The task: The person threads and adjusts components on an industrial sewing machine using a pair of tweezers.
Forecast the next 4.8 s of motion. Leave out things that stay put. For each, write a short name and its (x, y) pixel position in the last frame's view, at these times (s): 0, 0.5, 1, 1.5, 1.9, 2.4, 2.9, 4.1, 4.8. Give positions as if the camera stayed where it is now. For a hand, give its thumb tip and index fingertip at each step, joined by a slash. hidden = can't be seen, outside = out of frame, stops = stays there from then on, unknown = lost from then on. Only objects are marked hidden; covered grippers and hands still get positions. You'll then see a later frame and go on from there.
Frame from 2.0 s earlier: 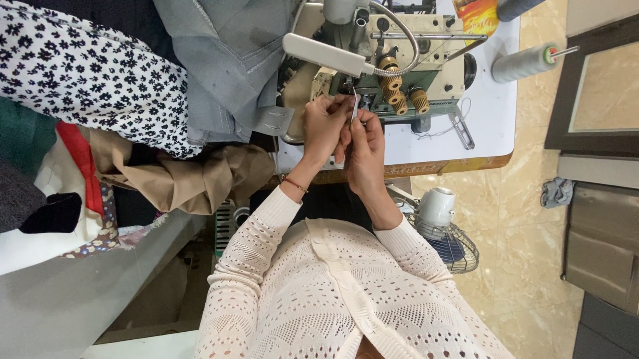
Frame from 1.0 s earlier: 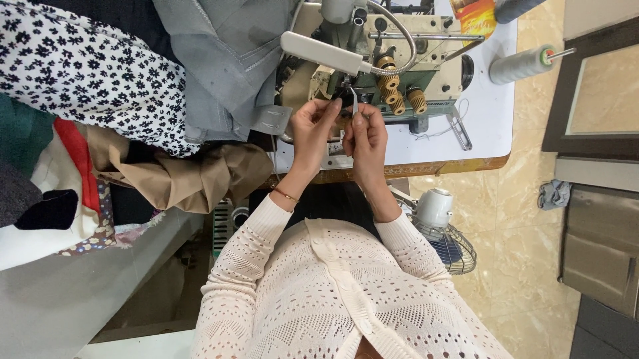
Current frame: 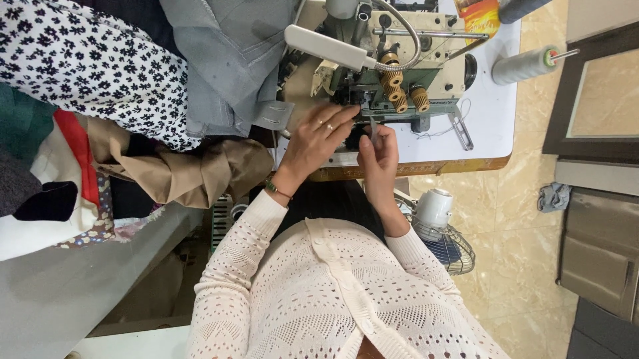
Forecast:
metal tweezers: (374, 131) (422, 117) (468, 103) (437, 154) (340, 149) hidden hidden (384, 163) (369, 166)
left hand: (355, 120)/(356, 123) (327, 126)/(330, 130) (329, 137)/(330, 137) (346, 142)/(348, 143) (332, 151)/(329, 153) (334, 136)/(329, 141) (331, 121)/(331, 124) (343, 118)/(351, 121) (343, 116)/(350, 123)
right hand: (365, 136)/(366, 130) (494, 66)/(486, 70) (470, 103)/(490, 96) (417, 149)/(409, 148) (339, 155)/(331, 132) (332, 146)/(335, 138) (345, 136)/(344, 139) (369, 165)/(378, 153) (355, 154)/(361, 150)

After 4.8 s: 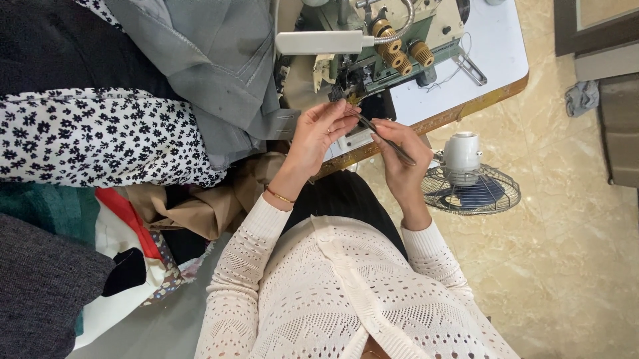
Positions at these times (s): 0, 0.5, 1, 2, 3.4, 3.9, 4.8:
metal tweezers: (387, 141) (391, 142) (387, 149) (361, 124) (358, 123) stops
left hand: (344, 100)/(353, 103) (343, 97)/(342, 89) (344, 85)/(346, 85) (328, 95)/(325, 99) stops
right hand: (369, 133)/(373, 128) (379, 136)/(381, 134) (375, 145)/(381, 143) (357, 106)/(350, 115) (352, 106)/(348, 115) stops

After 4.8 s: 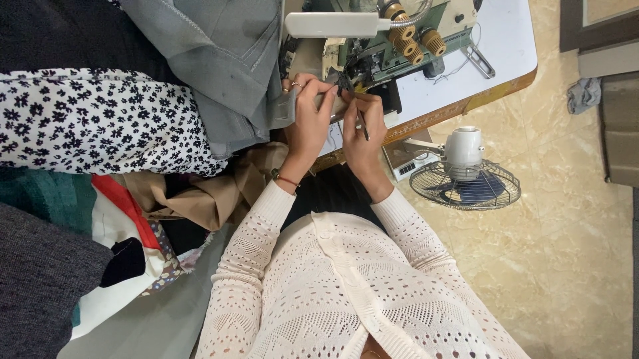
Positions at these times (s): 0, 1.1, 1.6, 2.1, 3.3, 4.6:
metal tweezers: (360, 118) (362, 119) (361, 119) (359, 117) (390, 128) (254, 100)
left hand: (335, 90)/(329, 93) (336, 90)/(331, 95) (337, 90)/(330, 94) (337, 90)/(331, 95) (334, 106)/(327, 86) (309, 77)/(314, 86)
right hand: (356, 99)/(352, 109) (359, 101)/(354, 111) (359, 99)/(353, 112) (357, 99)/(351, 108) (383, 118)/(388, 120) (353, 158)/(367, 135)

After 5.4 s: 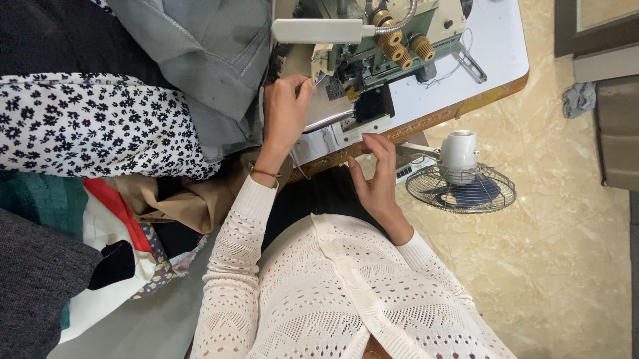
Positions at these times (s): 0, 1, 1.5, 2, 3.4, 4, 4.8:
metal tweezers: (262, 106) (256, 105) (257, 104) (262, 107) hidden (331, 179) (405, 101)
left hand: (310, 82)/(317, 88) (309, 85)/(314, 93) (309, 83)/(314, 90) (312, 84)/(318, 91) (271, 138)/(281, 141) (318, 157)/(332, 157) (334, 161)/(339, 150)
right hand: (352, 157)/(365, 135) (350, 157)/(361, 136) (349, 158)/(361, 135) (349, 158)/(361, 135) (340, 160)/(348, 136) (335, 194)/(335, 156) (392, 100)/(391, 93)

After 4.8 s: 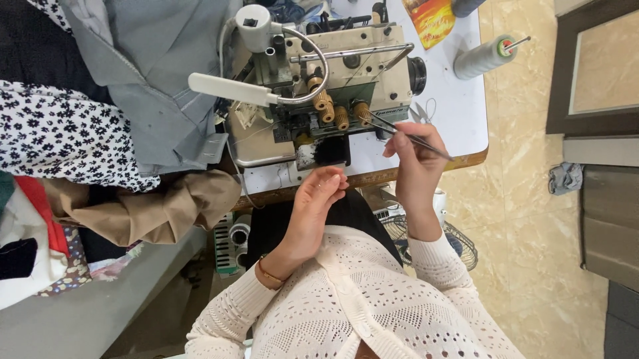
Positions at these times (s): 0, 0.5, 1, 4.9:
metal tweezers: (409, 137) (402, 124) (477, 162) outside
left hand: (336, 178)/(342, 169) (326, 183)/(328, 178) (345, 191)/(351, 185) unknown
right hand: (398, 134)/(399, 127) (385, 112)/(381, 104) (500, 165)/(468, 151) (316, 3)/(324, 14)

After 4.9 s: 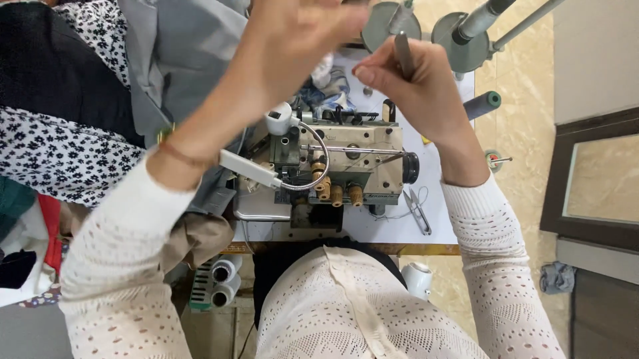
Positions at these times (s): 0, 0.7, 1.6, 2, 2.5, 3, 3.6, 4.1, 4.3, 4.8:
metal tweezers: (404, 60) (400, 62) (402, 133) (385, 110) (379, 109) (392, 108) (394, 122) (378, 135) (379, 142) (361, 158)
right hand: (355, 70)/(359, 78) (358, 63)/(356, 72) (375, 128)/(382, 116) (372, 104)/(386, 108) (367, 100)/(380, 105) (380, 92)/(392, 102) (379, 109)/(394, 122) (363, 128)/(379, 136) (363, 137)/(380, 144) (345, 156)/(359, 159)

